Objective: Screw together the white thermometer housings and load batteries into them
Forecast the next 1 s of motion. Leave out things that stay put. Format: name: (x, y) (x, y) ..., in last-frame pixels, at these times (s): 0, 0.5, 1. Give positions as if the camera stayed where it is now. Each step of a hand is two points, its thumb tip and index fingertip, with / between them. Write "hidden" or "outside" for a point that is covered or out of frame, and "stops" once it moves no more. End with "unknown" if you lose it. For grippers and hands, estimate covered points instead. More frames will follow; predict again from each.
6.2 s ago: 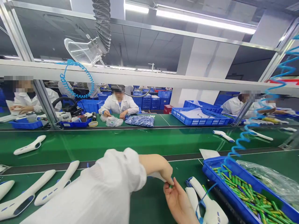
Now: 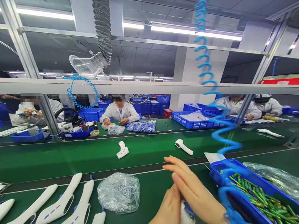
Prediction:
white thermometer housing: (186, 213) (193, 215) (169, 147)
left hand: (174, 183)/(185, 192) (192, 182)/(196, 181) (189, 170)/(192, 165)
right hand: (177, 179)/(166, 172) (182, 192)/(163, 178) (241, 175)/(243, 179)

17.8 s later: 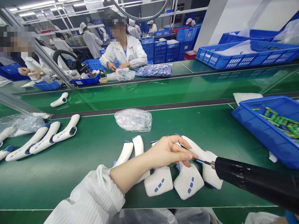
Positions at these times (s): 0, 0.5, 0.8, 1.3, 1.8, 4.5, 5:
black electric screwdriver: hidden hidden hidden (182, 137) (169, 134) hidden (198, 151)
white thermometer housing: (188, 177) (188, 177) (186, 174) (184, 168) (184, 168) (178, 156) (178, 156)
left hand: (196, 157)/(188, 150) (194, 158)/(189, 151) (193, 180)/(183, 144) (198, 199)/(196, 174) (196, 197)/(195, 173) (226, 188)/(220, 161) (226, 189)/(220, 161)

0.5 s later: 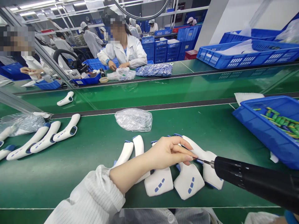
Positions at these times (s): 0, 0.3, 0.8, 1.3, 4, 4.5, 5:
black electric screwdriver: hidden hidden (182, 137) (170, 134) hidden (199, 151) hidden
white thermometer housing: (188, 177) (186, 174) (184, 168) (184, 168) (178, 156) stops
left hand: (194, 158)/(189, 151) (194, 180)/(184, 144) (198, 199)/(196, 174) (196, 197)/(195, 173) (226, 188)/(221, 161) stops

